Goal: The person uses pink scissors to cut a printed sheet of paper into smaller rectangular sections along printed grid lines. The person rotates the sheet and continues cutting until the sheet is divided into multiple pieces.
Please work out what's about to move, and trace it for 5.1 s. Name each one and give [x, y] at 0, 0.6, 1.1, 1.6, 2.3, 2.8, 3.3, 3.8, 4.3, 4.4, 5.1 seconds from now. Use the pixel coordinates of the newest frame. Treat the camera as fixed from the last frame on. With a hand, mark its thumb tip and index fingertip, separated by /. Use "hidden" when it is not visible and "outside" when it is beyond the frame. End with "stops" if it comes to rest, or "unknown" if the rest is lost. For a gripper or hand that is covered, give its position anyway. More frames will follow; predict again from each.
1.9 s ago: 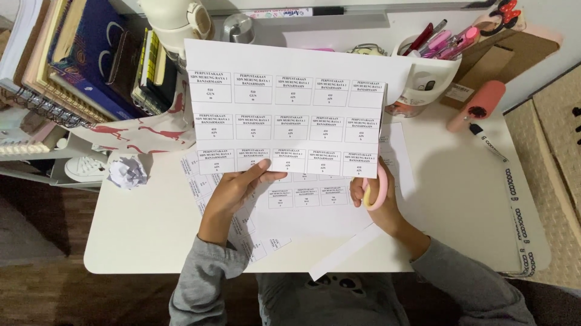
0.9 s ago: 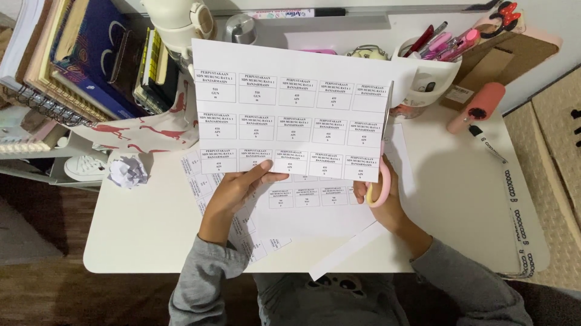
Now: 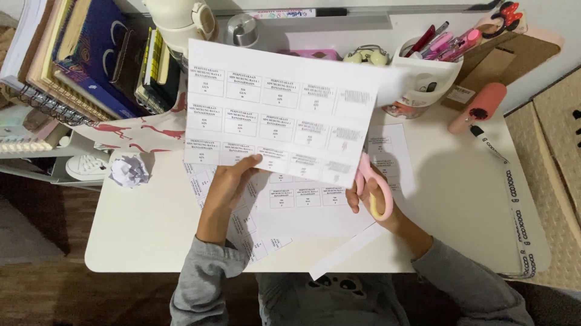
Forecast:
printed label sheet: [281, 114] [245, 100] [253, 99] [184, 90] [238, 95] [229, 93] [232, 94] stops
pink scissors: [366, 168] [343, 178] [338, 182] [328, 197] [343, 175] stops
left hand: [262, 152]/[265, 153] [213, 136]/[196, 143] [241, 142]/[208, 116] [212, 143]/[170, 125] [237, 150]/[211, 124] [234, 151]/[213, 125] [236, 153]/[215, 125] stops
right hand: [372, 179]/[347, 172] [358, 190]/[322, 178] [346, 193]/[315, 183] [344, 207]/[310, 195] [351, 188]/[327, 179] [351, 188]/[328, 179] [350, 187]/[329, 176] stops

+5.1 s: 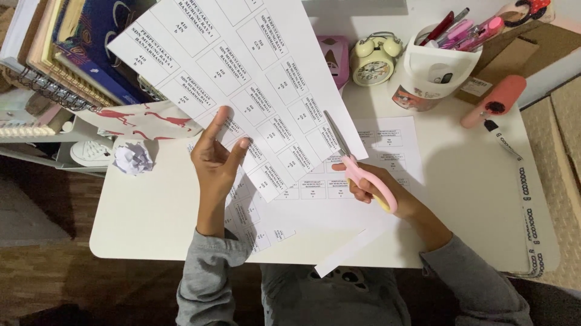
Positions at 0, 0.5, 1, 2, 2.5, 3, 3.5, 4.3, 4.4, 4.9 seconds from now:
printed label sheet: [240, 81] [240, 83] [238, 82] [239, 83] [250, 87] [262, 90] [271, 92] stops
left hand: [244, 145]/[220, 112] [243, 144]/[218, 111] [242, 143]/[217, 109] [242, 144]/[218, 111] [250, 143]/[229, 110] [260, 147]/[240, 113] [266, 149]/[250, 115] stops
right hand: [358, 179]/[337, 167] [356, 180]/[339, 168] [354, 183]/[338, 168] [354, 185]/[336, 166] [358, 180]/[347, 176] [361, 176]/[347, 172] [371, 171]/[345, 189] [355, 178]/[352, 185] [354, 178]/[350, 184] [354, 182]/[342, 173]

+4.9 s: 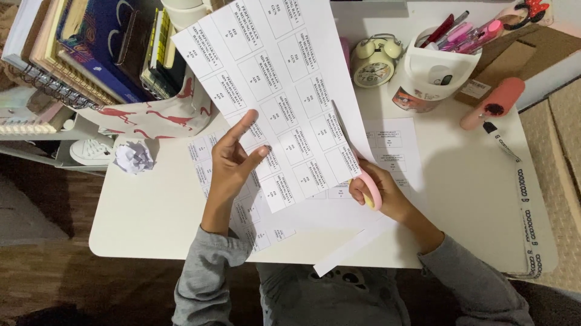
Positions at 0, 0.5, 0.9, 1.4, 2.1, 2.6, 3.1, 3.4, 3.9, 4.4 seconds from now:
printed label sheet: [273, 93] [273, 95] [296, 110] [307, 115] [307, 115] [307, 116] [325, 138] stops
pink scissors: [358, 163] [357, 163] [363, 165] [366, 157] [364, 157] [365, 158] [372, 154] stops
left hand: [266, 151]/[250, 115] [264, 151]/[249, 115] [276, 157]/[267, 123] [286, 165]/[280, 128] [284, 163]/[278, 126] [284, 164]/[277, 126] [287, 174]/[284, 136] [292, 174]/[291, 136] [294, 175]/[294, 137] [296, 177]/[296, 138]
right hand: [354, 181]/[342, 172] [355, 185]/[344, 166] [365, 174]/[345, 167] [362, 180]/[353, 151] [350, 187]/[348, 154] [350, 189]/[348, 160] [366, 175]/[354, 157] [360, 179]/[355, 158] [353, 181]/[354, 159] [354, 176]/[354, 160]

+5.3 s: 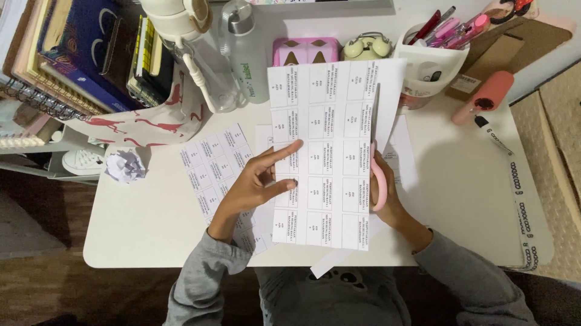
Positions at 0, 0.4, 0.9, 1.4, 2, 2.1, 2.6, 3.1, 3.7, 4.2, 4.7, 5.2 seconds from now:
printed label sheet: [325, 154] [330, 159] [328, 156] [326, 156] [326, 159] [329, 163] [332, 168] [332, 170] [332, 171] [330, 170] [220, 123] [213, 184]
pink scissors: [374, 149] [378, 145] [376, 145] [375, 144] [377, 145] [379, 147] [381, 148] [382, 148] [381, 150] [379, 156] [350, 152] [328, 162]
left hand: [293, 185]/[294, 145] [299, 187]/[302, 147] [297, 186]/[301, 145] [292, 187]/[298, 144] [293, 189]/[300, 147] [296, 189]/[303, 149] [295, 193]/[305, 152] [297, 194]/[307, 153] [297, 194]/[307, 153] [295, 194]/[304, 152] [215, 169]/[191, 123] [203, 213]/[191, 177]
right hand: [362, 161]/[354, 151] [362, 176]/[364, 149] [357, 173]/[359, 157] [352, 167]/[354, 153] [356, 169]/[359, 150] [362, 170]/[368, 144] [363, 163]/[362, 146] [364, 160]/[361, 147] [362, 156]/[359, 150] [359, 162]/[357, 152] [343, 171]/[336, 157] [340, 183]/[331, 163]

